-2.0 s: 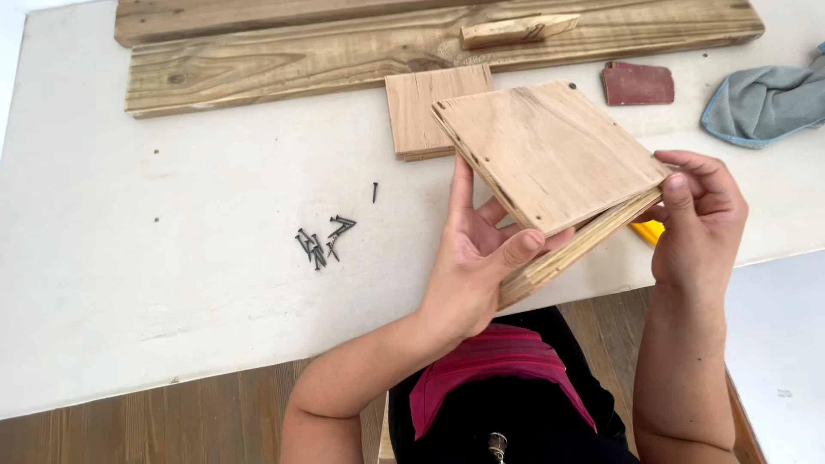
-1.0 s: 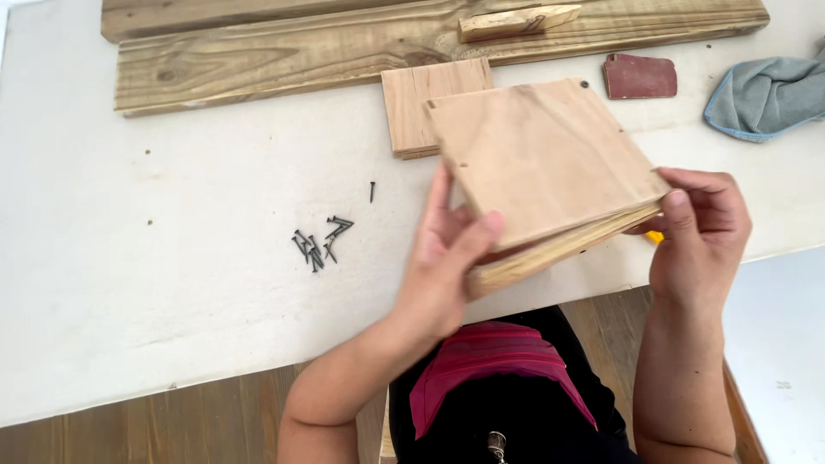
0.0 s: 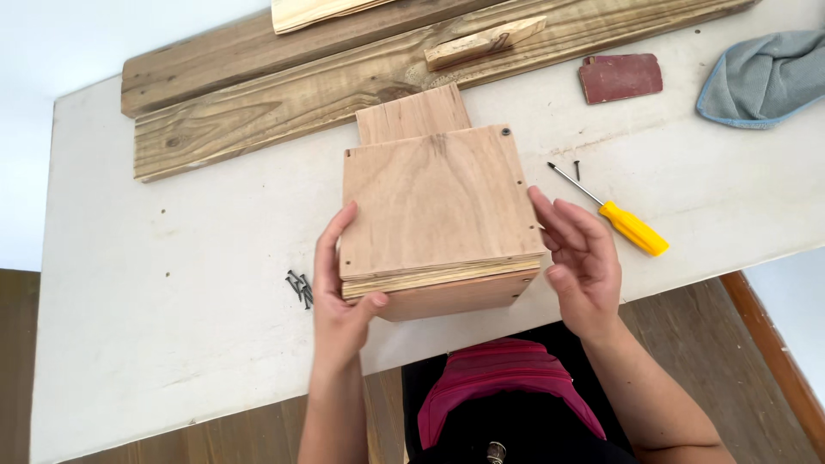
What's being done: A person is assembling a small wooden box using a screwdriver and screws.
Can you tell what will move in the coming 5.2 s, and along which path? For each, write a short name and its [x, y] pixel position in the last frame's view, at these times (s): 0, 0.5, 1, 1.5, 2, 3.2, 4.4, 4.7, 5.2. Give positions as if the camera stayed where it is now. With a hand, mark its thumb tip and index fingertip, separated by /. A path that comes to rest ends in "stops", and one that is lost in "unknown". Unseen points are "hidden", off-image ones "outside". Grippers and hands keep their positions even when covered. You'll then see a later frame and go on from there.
L-shaped plywood box assembly: [445, 290] [453, 293] [472, 326] [504, 348] [520, 340] [526, 287] [587, 287] [577, 295] [464, 257]
plywood side panel with drilled holes: [438, 202] [445, 206] [441, 247] [446, 246] [461, 241] [465, 197] [487, 251] [491, 226] [539, 179]
black screw: [505, 131] [509, 133] [447, 150] [393, 162] [393, 164] [385, 158] [379, 204] [389, 171] hidden
left hand: [383, 295]/[334, 208] [402, 282]/[352, 209] [432, 373]/[383, 299] [544, 382]/[495, 324] [405, 296]/[410, 297] [399, 256]/[405, 234] [463, 291]/[478, 293] [417, 245]/[413, 198] [408, 232]/[399, 217]
right hand: [544, 268]/[561, 205] [529, 220]/[530, 211] [524, 290]/[562, 182] [541, 288]/[550, 164] [507, 326]/[558, 269] [562, 272]/[587, 177] [570, 268]/[588, 198] [585, 258]/[605, 194] [566, 255]/[591, 220]

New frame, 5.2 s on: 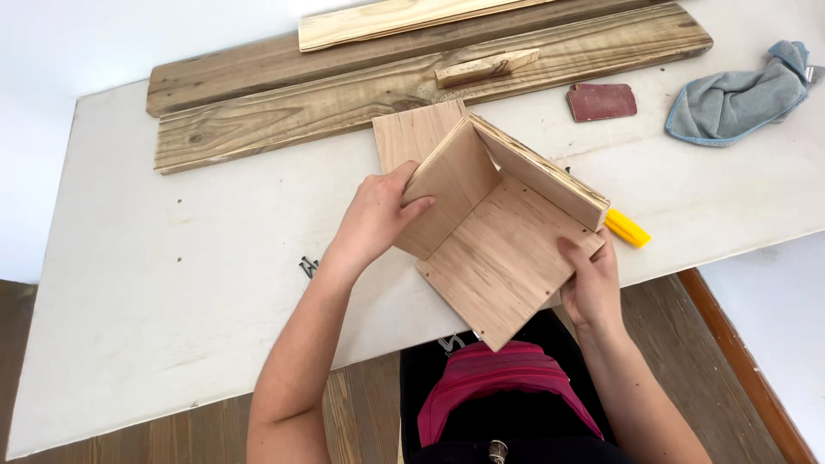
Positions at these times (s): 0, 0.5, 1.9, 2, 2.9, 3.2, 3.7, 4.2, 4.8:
plywood side panel with drilled holes: [539, 177] [545, 193] [540, 191] [540, 192] [549, 202] [550, 202] [555, 201] [559, 219] [549, 217]
left hand: [431, 205]/[422, 193] [442, 198]/[438, 184] [419, 233]/[412, 229] [419, 233]/[412, 229] [414, 233]/[410, 228] [416, 234]/[411, 228] [421, 216]/[411, 206] [427, 187]/[428, 171] [426, 192]/[425, 181]
right hand: [564, 242]/[584, 214] [559, 247]/[562, 237] [553, 233]/[560, 225] [552, 234]/[561, 226] [577, 235]/[585, 252] [576, 232]/[588, 247] [581, 231]/[593, 242] [569, 269]/[582, 251] [554, 271]/[579, 240]

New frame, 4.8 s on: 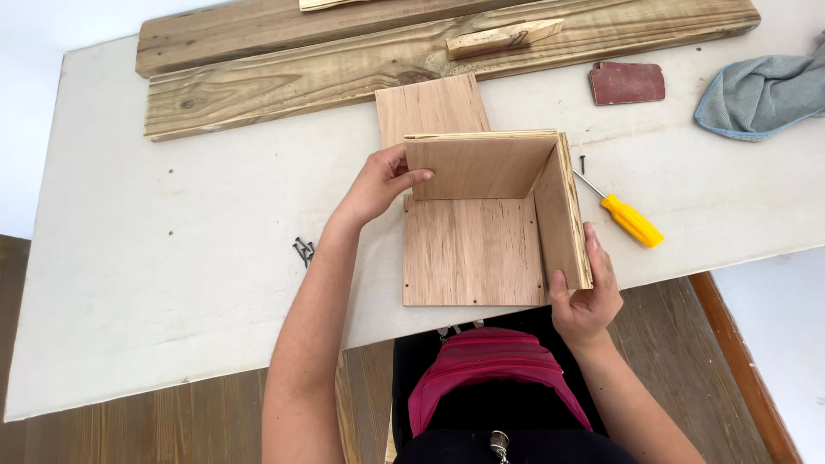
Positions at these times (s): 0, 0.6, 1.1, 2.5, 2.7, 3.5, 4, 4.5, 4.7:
L-shaped plywood box assembly: [473, 219] [493, 204] [493, 204] [479, 201] [477, 203] [470, 205] stops
plywood side panel with drilled holes: [562, 215] [567, 211] [571, 211] [543, 241] stops
yellow-handled screwdriver: [617, 211] [617, 211] [665, 189] [770, 153] [758, 169] [735, 182] [739, 181] [725, 179] [714, 189]
left hand: [430, 175]/[429, 162] [525, 225]/[530, 177] [624, 297]/[608, 237] [531, 295]/[560, 262] [529, 296]/[557, 266] [529, 292]/[558, 264] [531, 290]/[560, 262] stops
right hand: [562, 270]/[592, 240] [619, 213]/[613, 180] [601, 151]/[591, 139] [790, 200]/[784, 182] [779, 221]/[785, 202] [758, 206]/[751, 203] [768, 222]/[757, 218] [735, 224]/[751, 203] [749, 192]/[709, 212]

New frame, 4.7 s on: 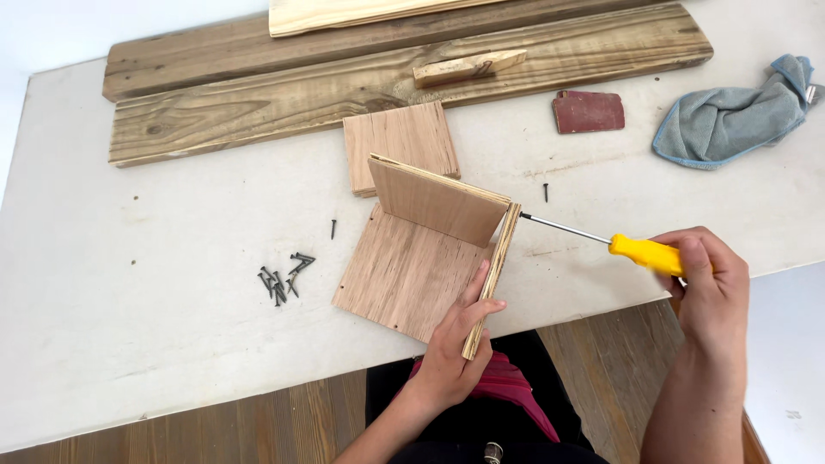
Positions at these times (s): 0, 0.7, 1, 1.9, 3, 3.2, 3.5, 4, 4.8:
plywood side panel with drilled holes: [491, 280] [492, 281] [492, 279] [491, 276] [497, 277] [502, 278] [527, 270] [541, 263] [541, 265]
yellow-handled screwdriver: [629, 247] [628, 243] [622, 249] [616, 250] [638, 239] [643, 234] [634, 226] [607, 222] [641, 251]
black screw: [522, 215] [521, 215] [522, 214] [520, 211] [527, 213] [531, 213] [556, 208] [566, 207] [566, 205]
left hand: [485, 329]/[505, 307] [489, 326]/[506, 310] [489, 324]/[506, 310] [489, 320]/[504, 311] [497, 322]/[512, 318] [498, 323]/[515, 319] [521, 318]/[540, 314] [532, 312]/[556, 303] [529, 316]/[559, 303]
right hand: [688, 232]/[654, 248] [644, 261]/[669, 229] [655, 233]/[633, 238] [643, 238]/[623, 250] [639, 253]/[653, 230] [646, 248]/[655, 224] [630, 236]/[640, 217] [595, 231]/[618, 205] [576, 205]/[569, 213]

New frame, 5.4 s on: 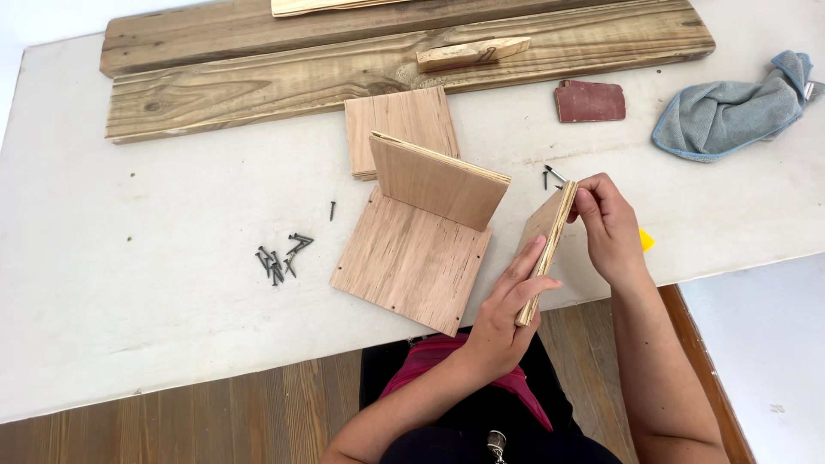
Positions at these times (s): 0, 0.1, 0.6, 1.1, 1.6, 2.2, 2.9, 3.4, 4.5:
right hand: [581, 188]/[570, 201] [581, 190]/[572, 197] [582, 179]/[569, 218] [580, 191]/[579, 190] [575, 195]/[575, 193] [588, 183]/[573, 197] [586, 182]/[580, 201] [589, 181]/[566, 215] [572, 198]/[585, 190]

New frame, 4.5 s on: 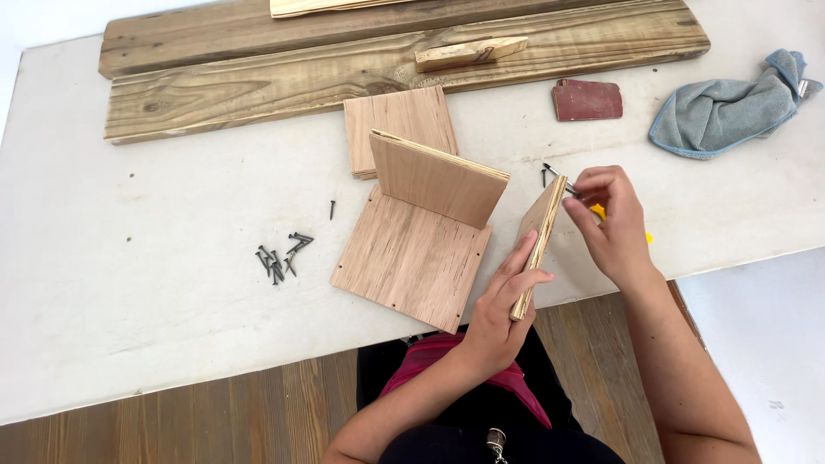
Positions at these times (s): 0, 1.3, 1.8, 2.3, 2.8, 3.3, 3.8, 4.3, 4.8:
L-shaped plywood box assembly: [419, 227] [419, 227] [422, 225] [428, 217] [439, 226] [449, 234] [487, 276] [489, 285] [477, 271]
plywood side panel with drilled holes: [536, 242] [591, 255] [713, 188] [695, 190] [686, 190] [677, 191] stops
black screw: [572, 192] hidden [544, 180] stops
left hand: [530, 292]/[554, 277] [588, 358]/[638, 322] [401, 180]/[399, 143] [394, 176]/[393, 159] [400, 192]/[373, 206] [404, 207]/[382, 216] [421, 277]/[426, 263] [416, 262]/[389, 238] [419, 247]/[416, 230]
right hand: [567, 197]/[580, 188] [644, 267]/[656, 247] [749, 211]/[764, 200] [736, 207]/[754, 192] [746, 191]/[736, 189] [534, 218]/[563, 171] [513, 232]/[518, 216] [524, 230]/[512, 225] [509, 220]/[509, 216]

